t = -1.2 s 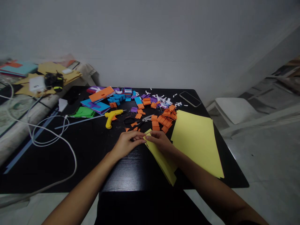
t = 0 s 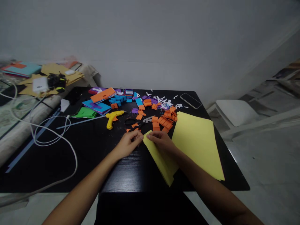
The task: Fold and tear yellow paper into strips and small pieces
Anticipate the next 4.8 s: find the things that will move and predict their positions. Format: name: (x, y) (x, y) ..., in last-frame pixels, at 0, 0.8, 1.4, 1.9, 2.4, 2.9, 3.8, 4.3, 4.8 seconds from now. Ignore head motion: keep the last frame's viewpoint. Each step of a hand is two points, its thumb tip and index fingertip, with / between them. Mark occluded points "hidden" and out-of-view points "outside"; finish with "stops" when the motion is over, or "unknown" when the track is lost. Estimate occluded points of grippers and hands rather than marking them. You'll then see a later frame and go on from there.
narrow folded yellow paper strip: (157, 159) (155, 158) (144, 153) (131, 149) (130, 151) (131, 150) (134, 173) (133, 158) (132, 152)
wide yellow paper piece: (166, 162) (165, 161) (162, 164) (152, 147) stops
left hand: (144, 136)/(142, 141) (143, 136)/(140, 141) (131, 137)/(127, 143) (112, 143)/(111, 144) (123, 158)/(128, 153) (126, 157)/(130, 153) (125, 174)/(133, 170) (126, 157)/(130, 156) (127, 150)/(129, 150)
right hand: (146, 137)/(146, 140) (144, 139)/(144, 146) (141, 149)/(146, 156) (148, 144)/(147, 142) (139, 157)/(136, 159) (138, 156)/(137, 158) (142, 175)/(138, 168) (139, 154)/(136, 154) (138, 148)/(136, 148)

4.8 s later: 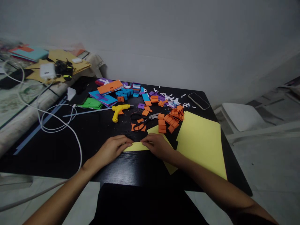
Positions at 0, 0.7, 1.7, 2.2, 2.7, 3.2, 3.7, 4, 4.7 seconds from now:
left hand: (132, 144)/(134, 145) (132, 143)/(133, 144) (128, 144)/(133, 144) (128, 152)/(136, 145) (133, 153)/(137, 144) (129, 154)/(136, 144) (130, 154)/(136, 143) (130, 154)/(137, 144) (134, 155)/(139, 143)
right hand: (143, 143)/(140, 143) (143, 141)/(143, 142) (145, 141)/(144, 144) (151, 149)/(145, 148) (159, 153)/(151, 148) (147, 156)/(143, 150) (159, 153)/(154, 149) (160, 153)/(157, 151) (144, 155)/(140, 147)

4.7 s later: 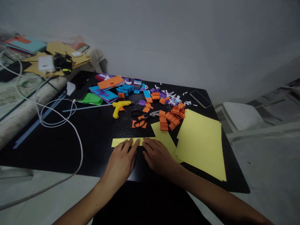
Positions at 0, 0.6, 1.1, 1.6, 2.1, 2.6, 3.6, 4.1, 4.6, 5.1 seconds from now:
narrow folded yellow paper strip: (135, 141) (135, 142) (134, 142) (134, 142) (131, 142) stops
left hand: (134, 151)/(139, 140) (130, 155)/(132, 146) (111, 156)/(114, 147) (119, 147)/(119, 145) (125, 142)/(126, 140) stops
right hand: (144, 152)/(141, 144) (144, 151)/(141, 144) (145, 150)/(141, 145) (141, 146)/(142, 148) (141, 138)/(141, 142) (139, 137)/(140, 142) (139, 137)/(141, 142) (139, 137)/(141, 142) (139, 137)/(141, 142) (140, 135)/(140, 131)

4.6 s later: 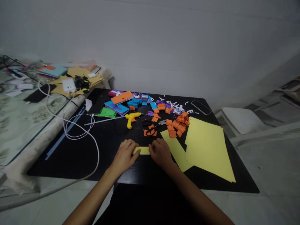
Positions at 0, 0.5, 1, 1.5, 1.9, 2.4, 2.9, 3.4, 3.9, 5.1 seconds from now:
narrow folded yellow paper strip: (143, 151) (143, 151) (144, 150) (144, 152) (145, 153) (144, 151) (143, 145) (143, 145) (143, 147) (133, 159)
left hand: (139, 149)/(139, 148) (138, 148)/(137, 148) (136, 144)/(134, 151) (137, 146)/(135, 151) (143, 153)/(138, 150) (143, 155)/(138, 151) (141, 149)/(137, 149) (141, 149)/(137, 149) (141, 149)/(137, 148) (146, 143)/(144, 146)
right hand: (151, 144)/(153, 149) (152, 143)/(151, 139) (158, 139)/(157, 137) (157, 139)/(157, 138) (157, 139)/(156, 139) (157, 139)/(156, 139) (157, 139)/(156, 138) (157, 140)/(155, 136) (157, 140)/(157, 136) (149, 145)/(152, 138)

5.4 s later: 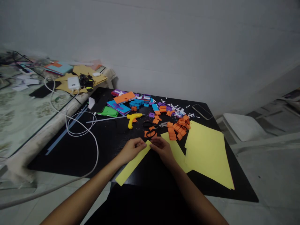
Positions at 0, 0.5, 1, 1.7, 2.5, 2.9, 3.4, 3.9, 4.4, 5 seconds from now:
left hand: (148, 144)/(143, 149) (147, 140)/(144, 149) (148, 141)/(146, 149) (150, 141)/(149, 147) (150, 142)/(148, 147) (150, 142)/(149, 148) (149, 141)/(149, 147) (150, 142)/(149, 147) (153, 147)/(150, 148) (156, 142)/(152, 146)

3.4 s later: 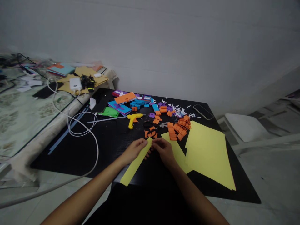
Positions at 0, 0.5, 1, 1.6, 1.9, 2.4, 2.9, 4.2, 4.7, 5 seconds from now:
narrow folded yellow paper strip: (137, 162) (136, 159) (135, 159) (137, 158) (135, 155) (137, 155) stops
left hand: (149, 141)/(149, 147) (150, 142)/(149, 147) (153, 147)/(150, 148) (156, 142)/(152, 146) (155, 138)/(152, 142) (154, 140)/(150, 145) stops

